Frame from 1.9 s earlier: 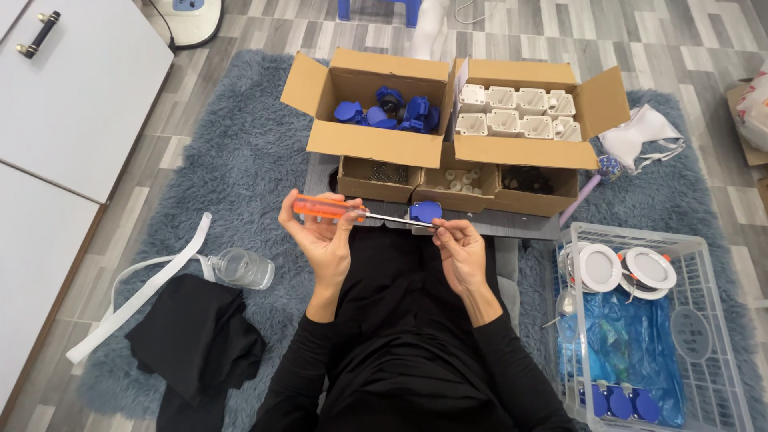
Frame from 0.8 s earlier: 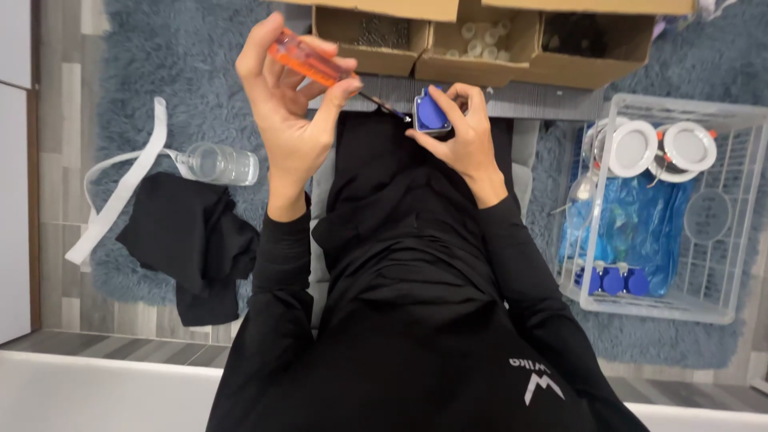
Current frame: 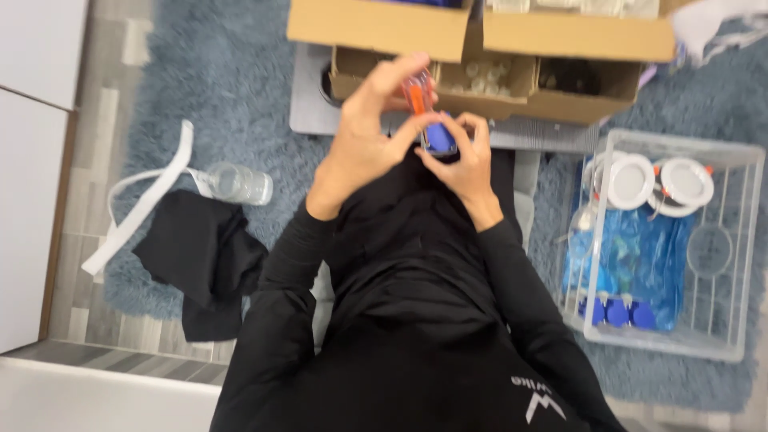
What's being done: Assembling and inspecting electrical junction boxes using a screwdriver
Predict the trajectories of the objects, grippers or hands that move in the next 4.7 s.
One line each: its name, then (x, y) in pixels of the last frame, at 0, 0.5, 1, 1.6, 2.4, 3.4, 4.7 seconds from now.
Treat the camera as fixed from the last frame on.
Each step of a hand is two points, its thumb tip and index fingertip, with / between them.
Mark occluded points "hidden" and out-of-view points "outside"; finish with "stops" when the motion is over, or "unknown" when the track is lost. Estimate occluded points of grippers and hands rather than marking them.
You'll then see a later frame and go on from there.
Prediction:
orange-handled screwdriver: (419, 98) (439, 106) (436, 111) (438, 107) (438, 114) stops
left hand: (437, 120)/(422, 57) (466, 117)/(463, 71) (464, 117)/(463, 73) (452, 117)/(464, 77) (454, 126)/(465, 82) (452, 124)/(462, 83) (451, 120)/(467, 81)

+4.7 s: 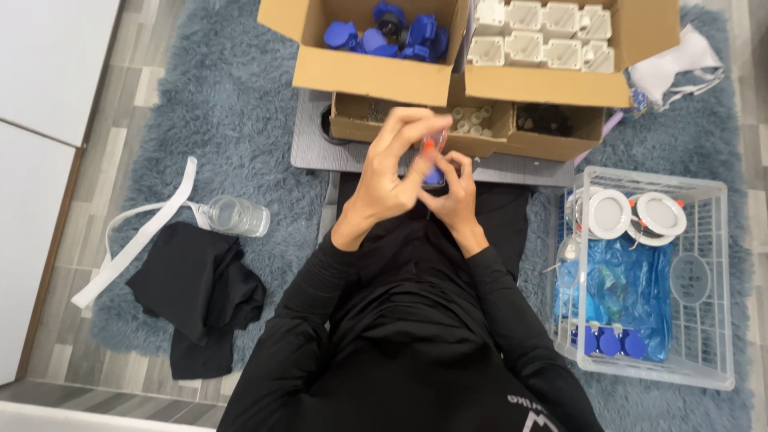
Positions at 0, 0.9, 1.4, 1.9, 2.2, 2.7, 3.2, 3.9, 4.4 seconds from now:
orange-handled screwdriver: (431, 146) (425, 146) (422, 145) (423, 143) (421, 146) (423, 151) (413, 215) (412, 230) hidden
white junction box with blue lid: (433, 176) (435, 175) (432, 175) (432, 173) (432, 176) (435, 177) (432, 170) (463, 183) (424, 212)
left hand: (439, 152)/(451, 119) (444, 157)/(442, 116) (440, 152)/(444, 115) (427, 146)/(442, 113) (438, 153)/(439, 115) (438, 160)/(441, 113) (419, 228)/(431, 202) (415, 252)/(423, 224) (405, 194)/(422, 190)
right hand: (414, 182)/(433, 157) (415, 179)/(436, 158) (414, 181)/(434, 157) (412, 180)/(433, 155) (414, 181)/(434, 159) (415, 181)/(435, 161) (413, 182)/(434, 150) (457, 194)/(479, 158) (417, 229)/(424, 205)

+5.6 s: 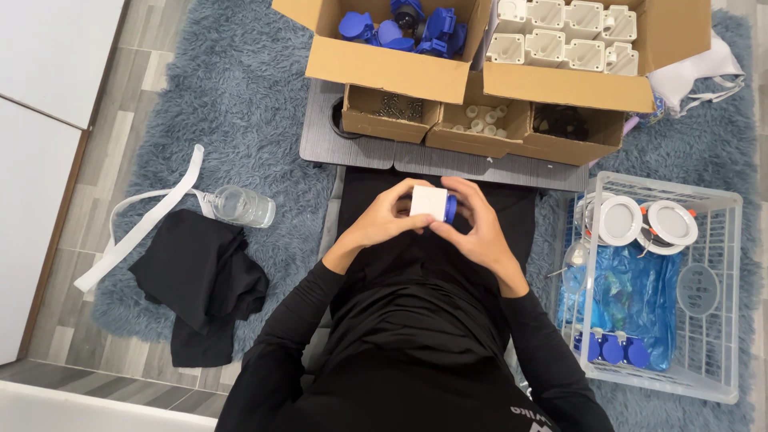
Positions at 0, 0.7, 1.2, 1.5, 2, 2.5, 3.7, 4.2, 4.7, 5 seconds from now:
white junction box with blue lid: (433, 205) (433, 206) (434, 208) (441, 208) (437, 209) (444, 207) (465, 233) outside (659, 366) (651, 363)
left hand: (430, 220)/(432, 187) (431, 222)/(429, 180) (423, 205)/(433, 189) (433, 238)/(436, 192) (428, 216)/(433, 184) (441, 232)/(439, 197) (430, 228)/(435, 220) (435, 215)/(443, 202) (432, 221)/(439, 210) (437, 162)/(445, 149)
right hand: (431, 225)/(444, 182) (430, 229)/(447, 184) (432, 228)/(439, 199) (452, 211)/(450, 184) (434, 231)/(441, 202) (454, 210)/(460, 179) (465, 250)/(475, 217) outside (649, 367)/(663, 354) (640, 349)/(647, 345)

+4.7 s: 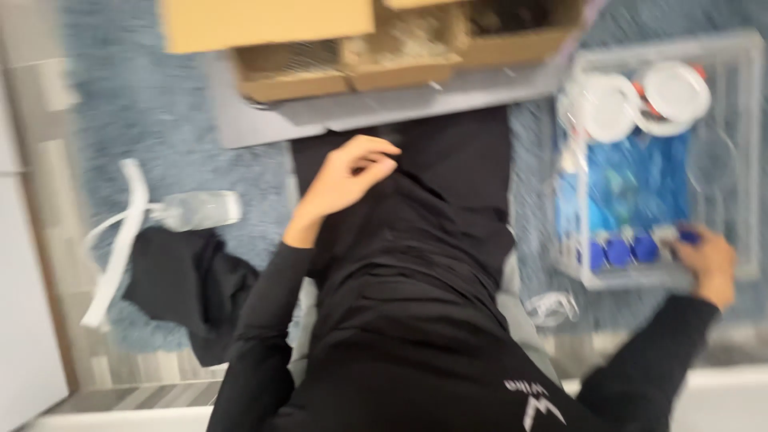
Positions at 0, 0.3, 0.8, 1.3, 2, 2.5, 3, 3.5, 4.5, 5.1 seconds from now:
white junction box with blue lid: (678, 240) (669, 238) (672, 236) (660, 237) hidden hidden hidden hidden (657, 296) (657, 296)
blue socket cover with black core: outside outside outside outside outside (306, 105) (338, 118) (360, 106) (357, 120) (354, 124)
black rubber gasket: hidden hidden hidden hidden hidden hidden hidden hidden (492, 9) (437, 90)
left hand: (388, 169)/(392, 155) (359, 107)/(362, 88) outside outside outside (280, 66)/(329, 67) (361, 129)/(361, 79) (380, 123)/(372, 69) (399, 125)/(375, 80) (403, 125)/(375, 78)
right hand: (666, 244)/(682, 226) (656, 226)/(665, 220) (652, 216)/(669, 221) (647, 215)/(667, 216) (621, 47)/(635, 23) (504, 17)/(501, 17) (504, 4)/(526, 12) (501, 6)/(524, 13) (514, 18)/outside (464, 94)/(461, 84)

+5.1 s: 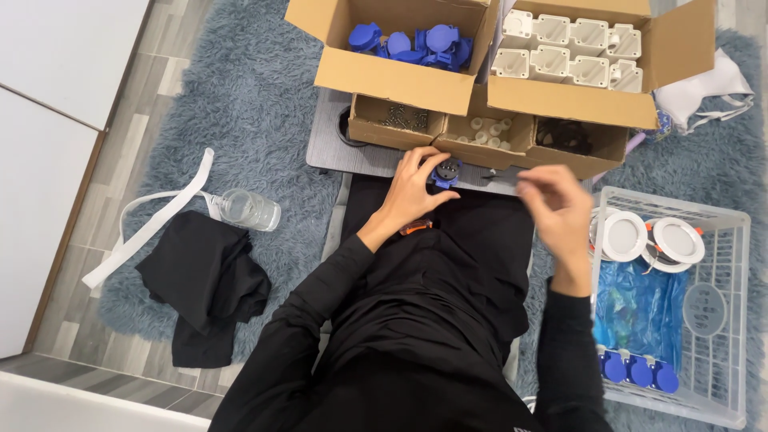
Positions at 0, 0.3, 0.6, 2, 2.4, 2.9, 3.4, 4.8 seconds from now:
black rubber gasket: (502, 175) (472, 194) (472, 194) (455, 186) (454, 186) (455, 188) (455, 189) (457, 205)
left hand: (458, 196)/(449, 155) (462, 197)/(467, 181) (456, 196)/(462, 189) (443, 181)/(447, 182) (444, 182)/(448, 183) (446, 187)/(445, 187) (455, 205)/(446, 182) (458, 218)/(456, 179)
right hand: (522, 184)/(522, 176) (484, 202)/(486, 193) (481, 203)/(492, 182) (468, 184)/(466, 185) (466, 186)/(464, 186) (467, 190)/(465, 188) (472, 195)/(468, 195) (477, 197)/(475, 188)

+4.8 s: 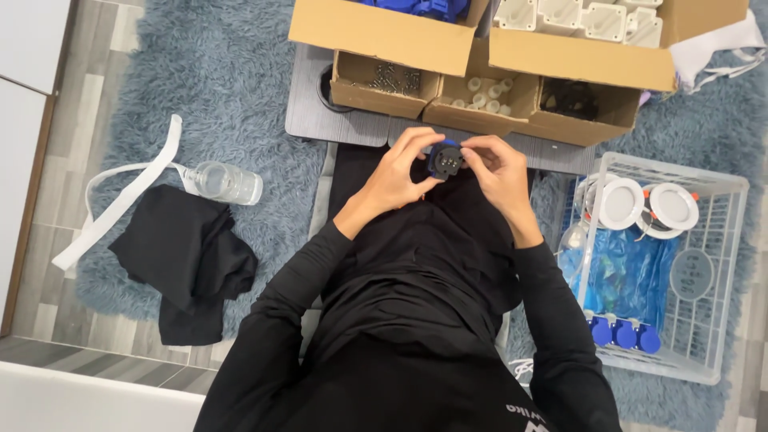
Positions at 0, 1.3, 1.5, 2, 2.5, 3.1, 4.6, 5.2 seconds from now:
blue socket cover with black core: (444, 158) (455, 166) (450, 172) (441, 160) (429, 155) (437, 155) (407, 170) (442, 198)
black rubber gasket: (444, 162) (455, 168) (449, 175) (441, 163) (429, 157) (437, 157) (412, 171) hidden
white junction box base: (516, 14) (516, 14) (516, 14) (516, 14) (516, 14) hidden (453, 181) (459, 202)
left hand: (445, 177)/(444, 135) (453, 185)/(450, 140) (442, 162)/(450, 147) (425, 174)/(438, 135) (417, 171)/(426, 129) (427, 181)/(433, 134) (420, 200)/(408, 137) (443, 220)/(444, 179)
right hand: (465, 152)/(463, 143) (474, 156)/(478, 152) (471, 159)/(473, 156) (460, 149)/(462, 145) (520, 21)/(518, 14) outside (443, 214)/(479, 155) (435, 221)/(451, 172)

